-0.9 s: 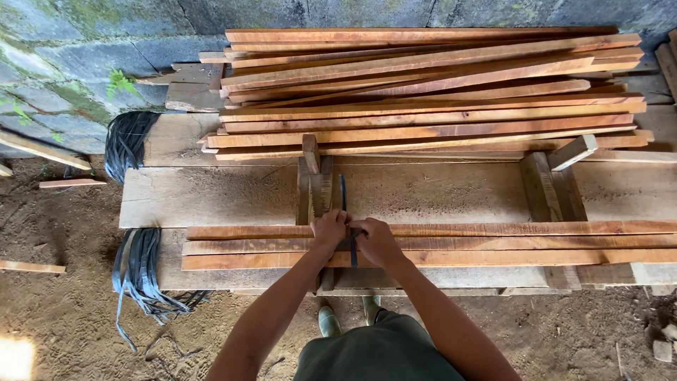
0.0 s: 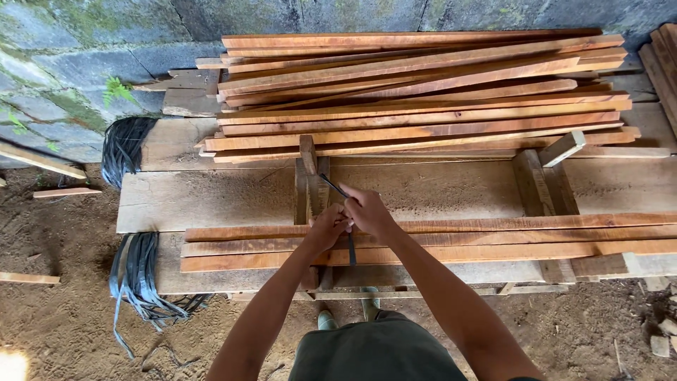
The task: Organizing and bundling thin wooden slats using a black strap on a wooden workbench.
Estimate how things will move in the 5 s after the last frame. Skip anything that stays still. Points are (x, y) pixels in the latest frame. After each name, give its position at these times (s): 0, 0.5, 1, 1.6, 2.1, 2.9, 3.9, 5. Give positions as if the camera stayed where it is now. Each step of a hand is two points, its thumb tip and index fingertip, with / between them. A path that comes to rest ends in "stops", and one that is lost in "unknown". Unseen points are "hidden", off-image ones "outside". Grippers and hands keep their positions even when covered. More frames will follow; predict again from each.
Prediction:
black strap: (349, 228) (348, 228) (349, 227) (352, 230) (352, 233) (345, 234) (351, 241) (344, 230)
left hand: (351, 223)/(348, 218) (349, 222)/(346, 220) (346, 219)/(346, 221) (347, 225)/(339, 221) (345, 222)/(337, 219) (339, 226)/(341, 222) (347, 228)/(345, 224) (337, 223)/(335, 235)
right hand: (347, 205)/(338, 186) (344, 191)/(347, 181) (352, 224)/(346, 215) (351, 228)/(349, 220) (352, 226)/(352, 228) (344, 224)/(349, 225) (353, 221)/(345, 215) (333, 201)/(343, 204)

